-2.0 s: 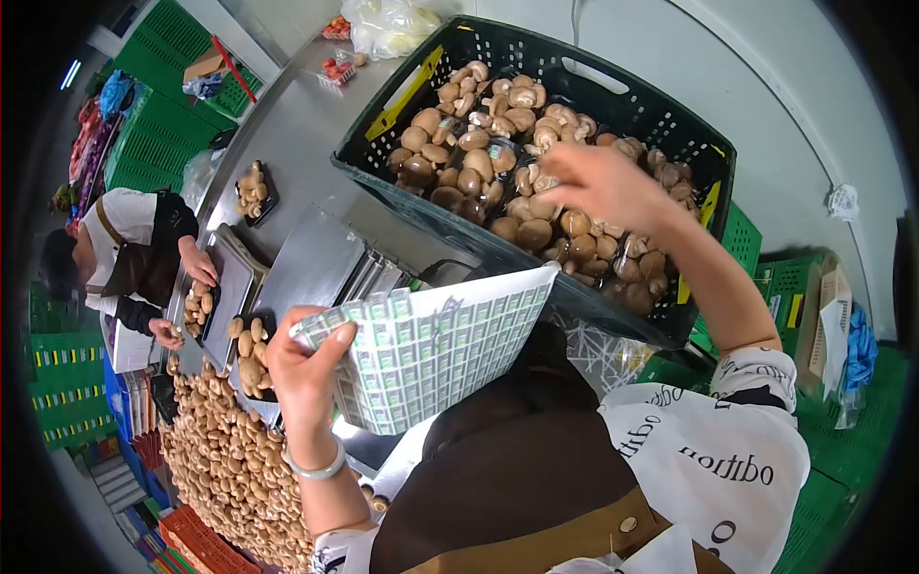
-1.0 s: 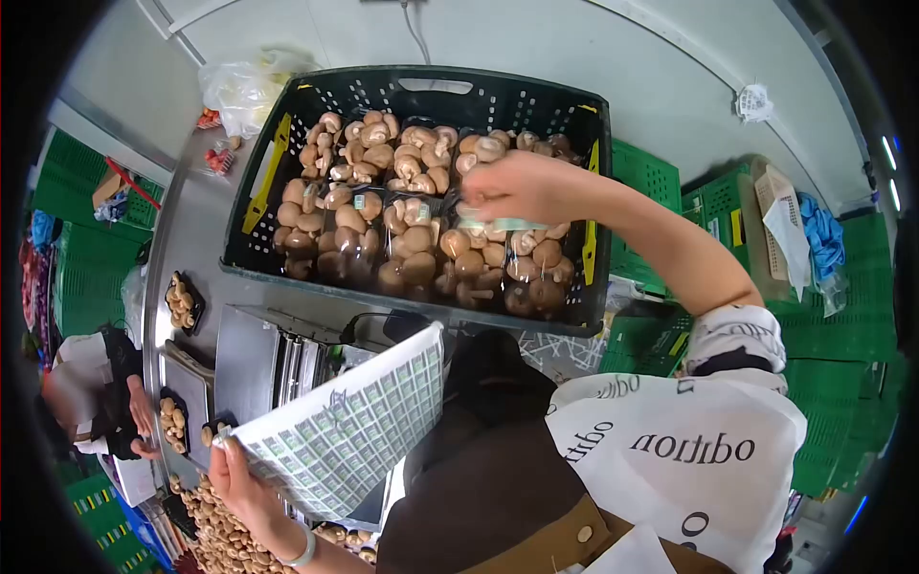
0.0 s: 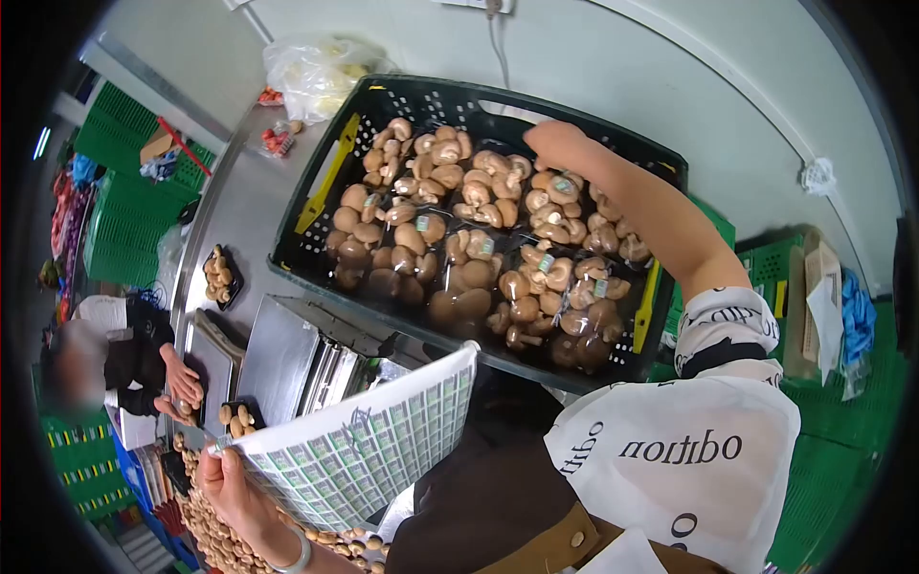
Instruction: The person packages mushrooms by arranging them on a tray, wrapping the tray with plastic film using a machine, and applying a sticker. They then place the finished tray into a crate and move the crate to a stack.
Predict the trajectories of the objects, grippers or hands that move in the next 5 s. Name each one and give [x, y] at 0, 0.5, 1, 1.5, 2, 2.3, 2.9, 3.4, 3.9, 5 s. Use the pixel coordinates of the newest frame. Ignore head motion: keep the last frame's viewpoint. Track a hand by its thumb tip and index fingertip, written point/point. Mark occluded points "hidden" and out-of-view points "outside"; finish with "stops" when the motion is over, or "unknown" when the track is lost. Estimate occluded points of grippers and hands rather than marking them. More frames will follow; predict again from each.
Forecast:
sheet of green stickers: [362, 445] [325, 391] [296, 375] [300, 362] [318, 368] [329, 366] [355, 383] [264, 329] [263, 262] [279, 257]
black tray of mushrooms: [240, 420] [240, 420] [240, 420] [240, 420] [240, 420] [240, 420] [240, 420] [240, 420] [240, 420] [251, 443]
small green sticker: hidden [244, 367] [255, 253] [371, 203] [369, 202] [369, 202] [369, 202] [369, 202] hidden hidden
small green sticker: hidden hidden hidden hidden hidden hidden [313, 312] [344, 130] [394, 130] hidden
left hand: [223, 446]/[233, 443] [221, 377]/[231, 386] [180, 381]/[204, 381] [192, 379]/[206, 370] [216, 404]/[231, 395] [222, 408]/[237, 401] [303, 367]/[294, 363] [211, 314]/[215, 320] [224, 277]/[227, 279] [236, 442]/[223, 431]
right hand: [537, 166]/[534, 152] [265, 335]/[249, 307] [229, 247]/[239, 230] [340, 219]/[346, 203] [344, 309]/[326, 274] [345, 304]/[320, 267] [325, 316]/[322, 299] [347, 129]/[347, 126] [395, 125]/[390, 119] [258, 420]/[243, 403]

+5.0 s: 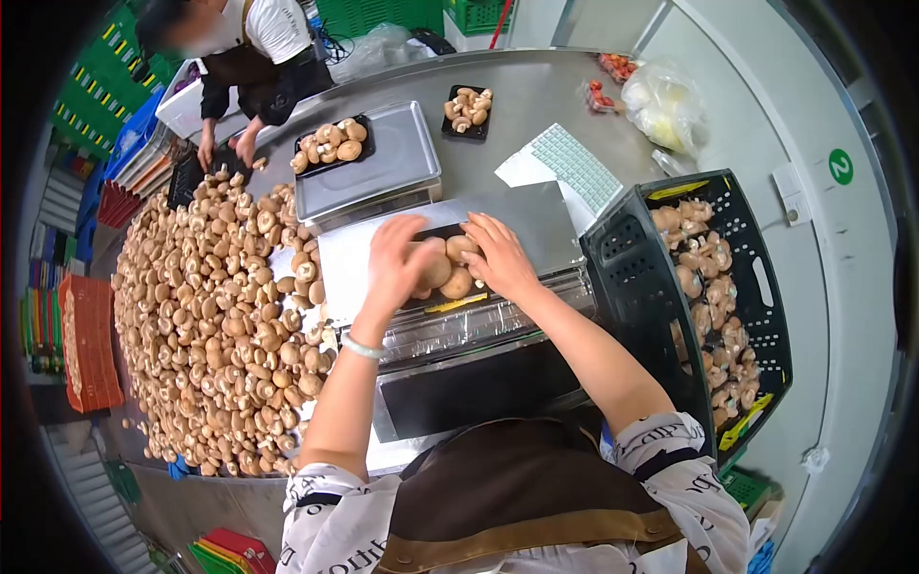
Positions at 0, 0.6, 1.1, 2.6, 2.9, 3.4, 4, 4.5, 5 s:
black tray of mushrooms: [445, 265] [458, 262] [458, 262] [493, 400] [495, 397] [510, 412] [545, 445] [599, 485] [713, 228]
clear plastic wrapping film: [467, 327] [468, 325] [477, 307] [480, 316] stops
left hand: [433, 246]/[423, 221] [348, 327]/[340, 332] [345, 306]/[348, 322] [452, 378]/[440, 385] [438, 397]/[429, 394] [427, 394]/[420, 390] [524, 404]/[528, 386] [627, 483]/[635, 459] [567, 329]/[567, 324]
right hand: [466, 254]/[469, 225] [565, 277]/[576, 271] [597, 270]/[594, 287] [517, 372]/[534, 363] [550, 371]/[558, 367] [591, 399]/[593, 392] [581, 435]/[574, 429] [654, 500]/[655, 447] [736, 224]/[727, 229]

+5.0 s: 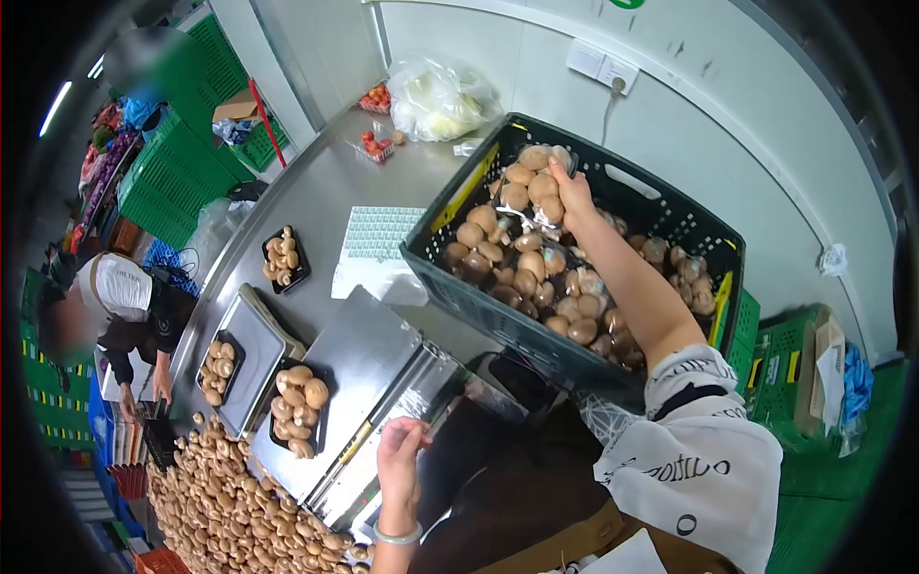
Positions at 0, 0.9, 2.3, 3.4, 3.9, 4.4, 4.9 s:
black tray of mushrooms: [534, 184] [507, 192] stops
black tray of mushrooms: [299, 409] [316, 403] [333, 416] [435, 484] [458, 492] [501, 500] [516, 556]
clear plastic wrapping film: [395, 423] [395, 423] [335, 417] [385, 437] stops
left hand: [417, 428]/[416, 424] [317, 404]/[299, 387] [280, 417]/[284, 421] [388, 494]/[392, 500] [383, 521]/[377, 521] [467, 485]/[458, 461] [534, 552]/[545, 519]
right hand: [551, 159]/[552, 168] [406, 232]/[409, 191] [313, 367]/[318, 360] [434, 444]/[450, 438] [513, 437]/[513, 433] [517, 499]/[505, 495] outside/[512, 546]

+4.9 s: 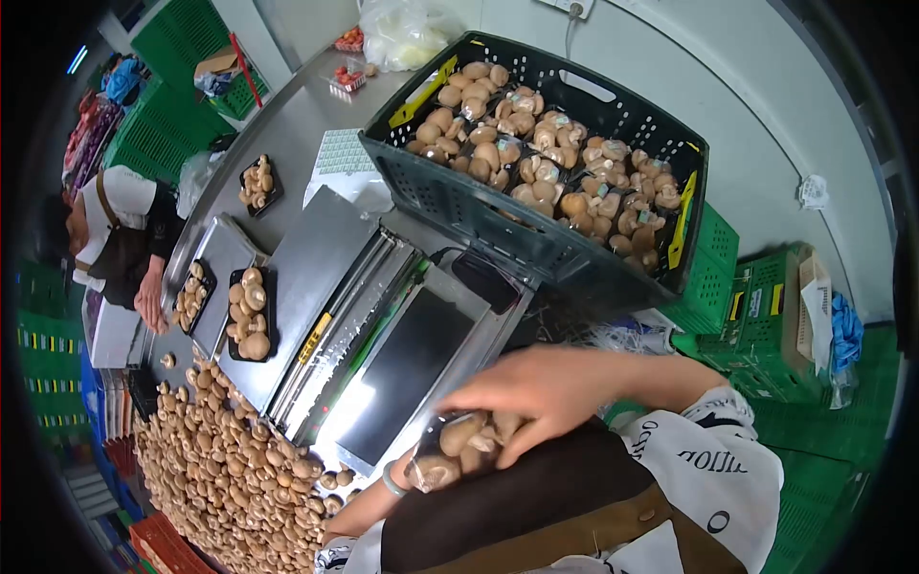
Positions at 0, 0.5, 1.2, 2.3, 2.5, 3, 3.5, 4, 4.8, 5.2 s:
black tray of mushrooms: [467, 445] [530, 99] [520, 110] stops
black tray of mushrooms: [251, 314] [251, 314] [250, 312] [267, 318] [267, 318] [290, 336] [309, 377] [385, 388] [457, 389] [496, 442]
clear plastic wrapping film: [345, 337] [345, 337] [345, 337] [310, 345] [252, 322] [324, 344] [329, 360] [348, 337] stops
left hand: [486, 439]/[500, 402] [406, 308]/[404, 298] [239, 300]/[229, 297] [251, 402]/[259, 411] [164, 371]/[175, 372] [264, 342]/[271, 342] [264, 389]/[286, 403] [343, 412]/[341, 414] [419, 373]/[403, 351] [488, 428]/[514, 371]
right hand: [507, 460]/[448, 404] [550, 79]/[557, 86] [581, 102]/[582, 97] [343, 268]/[354, 278] [269, 196]/[268, 209] [295, 297]/[309, 289] [304, 313]/[316, 315] [402, 332]/[410, 324] [471, 364]/[464, 370] [511, 393]/[509, 380]

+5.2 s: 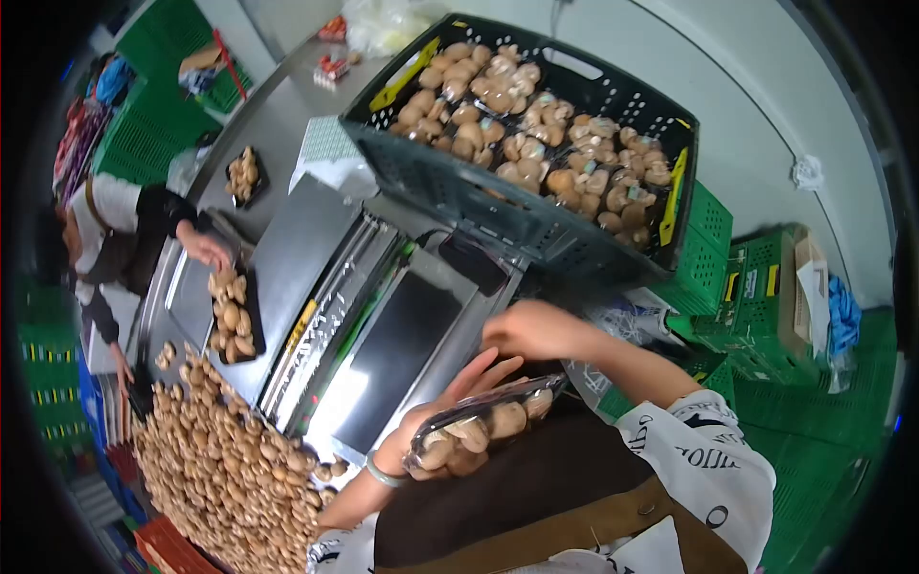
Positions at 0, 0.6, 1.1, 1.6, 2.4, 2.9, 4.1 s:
black tray of mushrooms: [482, 428] [570, 97] [554, 104] stops
black tray of mushrooms: [233, 313] [233, 313] [220, 302] [257, 300] [264, 311] [264, 311] [367, 375]
clear plastic wrapping film: [333, 323] [333, 323] [333, 323] [333, 323] [327, 338] [254, 302] [336, 343]
left hand: [471, 412]/[499, 351] [427, 294]/[426, 284] [236, 303]/[232, 300] [251, 314]/[233, 298] [279, 387]/[283, 397] [185, 337]/[196, 334] [322, 393]/[331, 405]
right hand: [498, 375]/[496, 362] [588, 85]/[599, 90] [572, 98]/[575, 90] [291, 260]/[276, 247] [343, 277]/[354, 272] [232, 232]/[236, 234] [365, 335]/[388, 322]

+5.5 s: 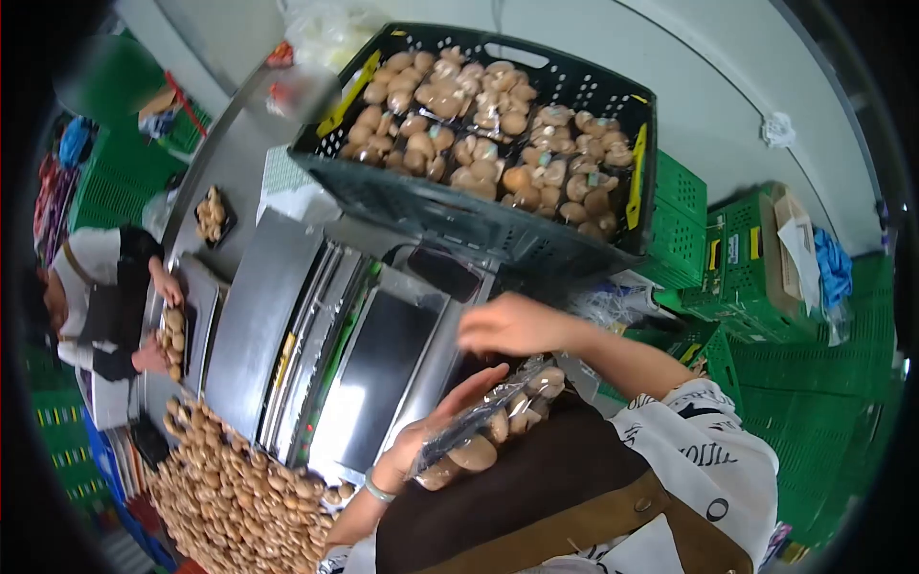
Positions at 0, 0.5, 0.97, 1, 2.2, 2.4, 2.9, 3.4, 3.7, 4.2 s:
black tray of mushrooms: [488, 426] [569, 115] [574, 125] [571, 120] [535, 130] stops
black tray of mushrooms: [174, 342] [174, 342] [174, 342] [174, 342] [174, 342] [174, 342] [174, 342] [299, 357] [293, 368] [377, 391]
clear plastic wrapping film: [316, 352] [316, 352] [316, 352] [316, 352] [306, 369] [312, 366] [225, 342] [282, 365] [265, 376] [306, 357]
left hand: [479, 429]/[492, 379] [425, 308]/[423, 300] [333, 326]/[335, 323] [305, 335]/[306, 332] [256, 435]/[258, 443] [275, 420]/[278, 429] [169, 386]/[177, 386] [237, 378]/[248, 380] [222, 403]/[233, 408] [322, 416]/[327, 428]
right hand: [475, 375]/[469, 370] [582, 86]/[601, 85] [566, 97]/[585, 110] [566, 92]/[586, 103] [313, 287]/[319, 271] [313, 309]/[325, 298] [202, 264]/[206, 270] [249, 322]/[266, 317] [233, 321]/[257, 324] [341, 347]/[362, 340]

